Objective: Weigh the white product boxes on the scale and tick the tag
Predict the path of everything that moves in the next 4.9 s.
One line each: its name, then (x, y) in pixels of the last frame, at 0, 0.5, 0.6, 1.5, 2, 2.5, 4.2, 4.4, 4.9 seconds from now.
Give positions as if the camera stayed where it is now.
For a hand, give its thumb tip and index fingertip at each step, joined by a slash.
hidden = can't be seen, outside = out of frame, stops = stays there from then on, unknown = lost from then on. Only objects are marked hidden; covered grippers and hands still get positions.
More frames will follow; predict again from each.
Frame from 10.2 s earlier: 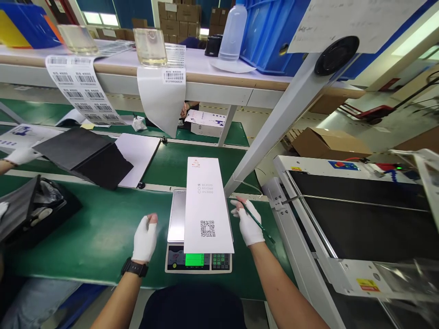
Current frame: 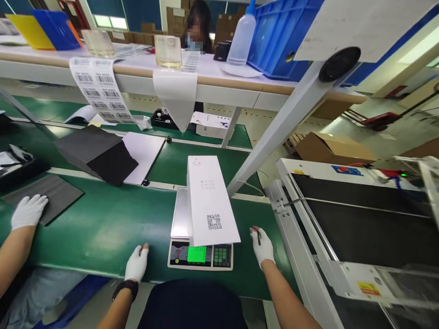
white product box: (210, 199) (210, 199) (210, 199) (211, 200) (209, 200) (214, 203) (214, 208) (214, 205) (212, 196)
green pencil: (257, 235) (257, 214) (257, 212) (249, 209) (246, 216) hidden (265, 164) (248, 150) (244, 147)
right hand: (252, 227)/(251, 225) (244, 195)/(242, 192) (242, 192)/(240, 189) (233, 194)/(232, 189) (227, 191)/(218, 191) unknown

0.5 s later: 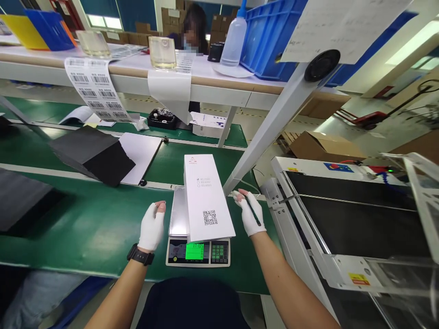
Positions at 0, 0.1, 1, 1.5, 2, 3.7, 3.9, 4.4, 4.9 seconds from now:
white product box: (206, 197) (206, 197) (207, 198) (206, 198) (210, 201) (210, 206) (210, 202) (208, 194) (206, 184)
green pencil: (252, 210) (251, 209) (244, 205) (240, 213) hidden (258, 161) (241, 149) (238, 146) (252, 146)
left hand: (163, 203)/(165, 203) (167, 201)/(169, 200) (177, 201)/(180, 199) (185, 198)/(195, 192) (188, 198)/(194, 191) (200, 244)/(200, 231) unknown
right hand: (238, 193)/(237, 190) (237, 189)/(235, 187) (228, 191)/(227, 187) (222, 188)/(214, 190) unknown

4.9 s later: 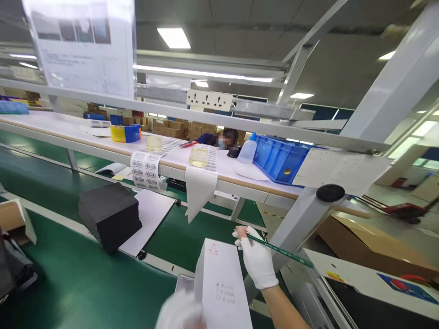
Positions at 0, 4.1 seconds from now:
left hand: (201, 320)/(203, 288) outside
right hand: (240, 225)/(234, 228) (229, 296)/(230, 284)

